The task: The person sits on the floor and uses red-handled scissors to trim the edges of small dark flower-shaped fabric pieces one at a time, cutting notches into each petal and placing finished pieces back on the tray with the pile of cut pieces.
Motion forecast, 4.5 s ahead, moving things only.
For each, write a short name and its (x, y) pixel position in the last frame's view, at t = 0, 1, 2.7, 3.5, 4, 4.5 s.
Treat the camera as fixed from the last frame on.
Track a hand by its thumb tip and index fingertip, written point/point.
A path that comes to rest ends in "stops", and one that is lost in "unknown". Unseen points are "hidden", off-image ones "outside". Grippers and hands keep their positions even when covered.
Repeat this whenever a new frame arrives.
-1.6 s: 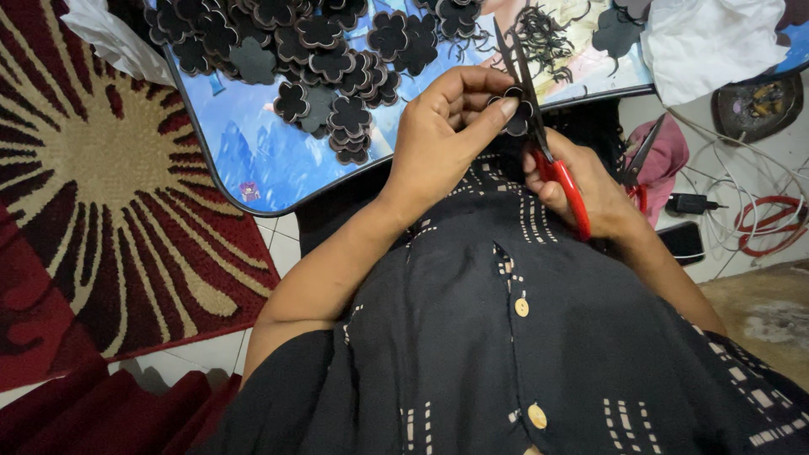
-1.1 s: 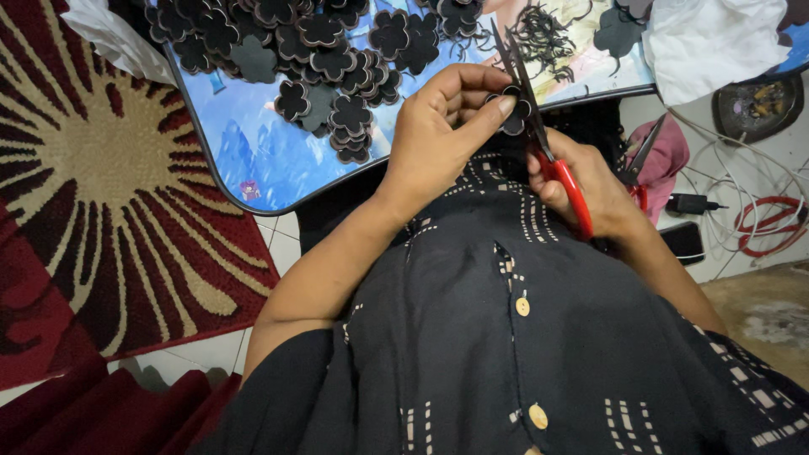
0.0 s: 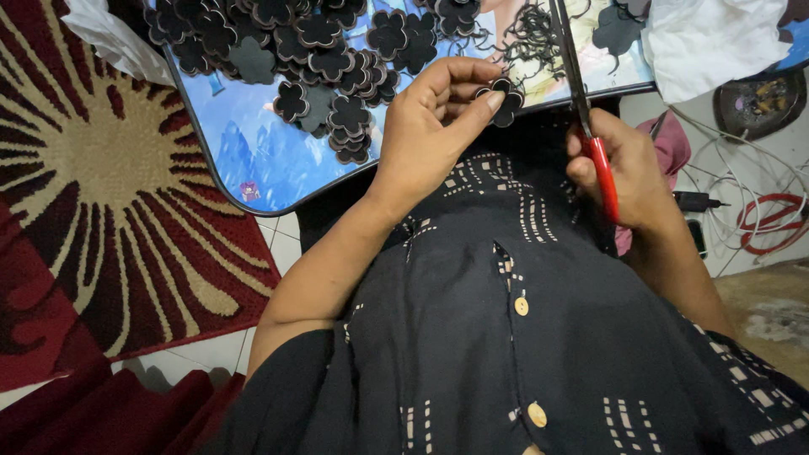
red-handled scissors: (588, 130) (556, 139) (516, 45) stops
left hand: (496, 99)/(496, 75) outside (371, 129)/(364, 86) (350, 115)/(344, 78) (355, 118)/(345, 82) (349, 105)/(338, 70)
right hand: (570, 164)/(576, 154) (551, 191)/(590, 136) unknown

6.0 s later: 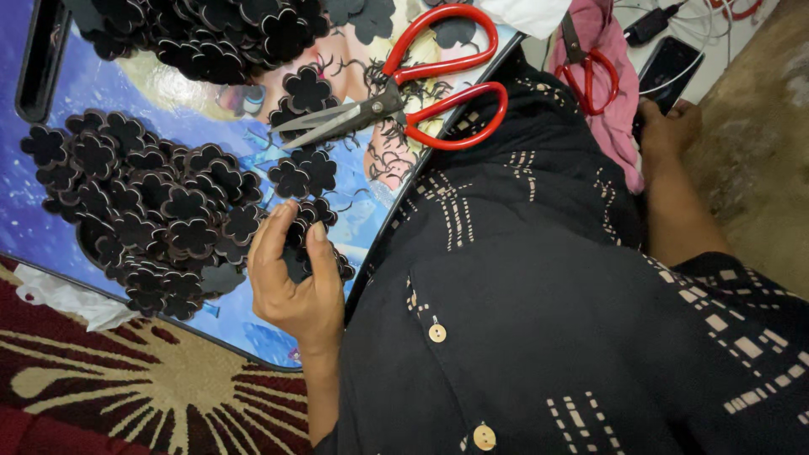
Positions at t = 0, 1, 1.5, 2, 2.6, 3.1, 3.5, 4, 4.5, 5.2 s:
red-handled scissors: (384, 105) (384, 105) (384, 105) (393, 89) (477, 2) (530, 104) (505, 119) (483, 159) (475, 180) (481, 176)
dark flower-shaped fabric piece: (306, 91) (306, 91) (306, 91) (306, 91) (306, 91) (314, 64) (317, 76) (411, 144) (426, 155) (434, 151)
left hand: (314, 224)/(286, 209) (312, 224)/(285, 207) (329, 207)/(303, 196) (334, 192)/(303, 181) (311, 113)/(279, 100) (319, 59)/(283, 43) (323, 55)/(304, 56) (413, 134)/(394, 106) (427, 145)/(408, 120) (437, 142)/(416, 117)
right hand: (639, 80)/(684, 78) (734, 38)/(769, 29) outside (454, 94)/(437, 32) (489, 42)/outside (562, 136)/(492, 90) (534, 154)/(471, 113) (525, 188)/(459, 146) (520, 204)/(451, 153) (522, 201)/(447, 145)

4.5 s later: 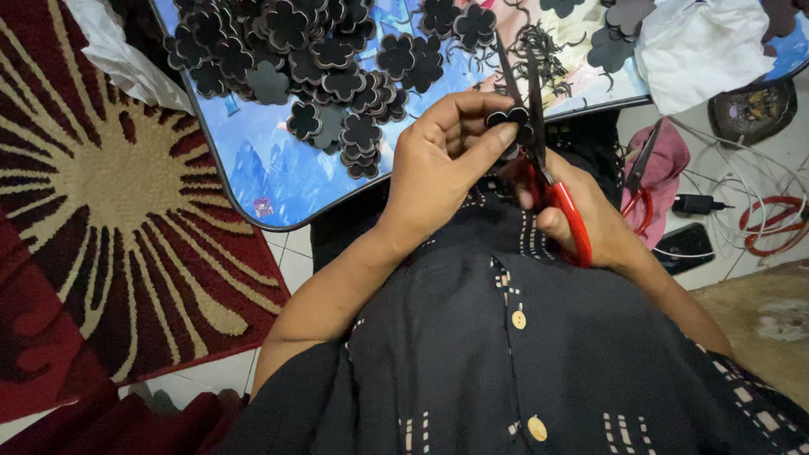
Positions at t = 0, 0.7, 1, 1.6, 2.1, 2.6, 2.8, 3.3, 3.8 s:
dark flower-shaped fabric piece: (509, 129) (516, 133) (515, 133) (508, 132) (489, 118) (500, 123) (499, 122) (498, 122) (494, 118)
left hand: (504, 135)/(505, 106) (512, 140)/(511, 110) (512, 141)/(511, 110) (504, 135)/(505, 106) (503, 128)/(499, 86) (507, 129)/(499, 94) (508, 130)/(499, 92) (509, 132)/(499, 92) (502, 130)/(491, 87)
right hand: (548, 221)/(507, 165) (552, 220)/(509, 157) (551, 227)/(508, 156) (544, 222)/(526, 187) (546, 226)/(515, 165) (546, 221)/(514, 171) (547, 223)/(513, 168) (548, 222)/(513, 161) (546, 225)/(531, 190)

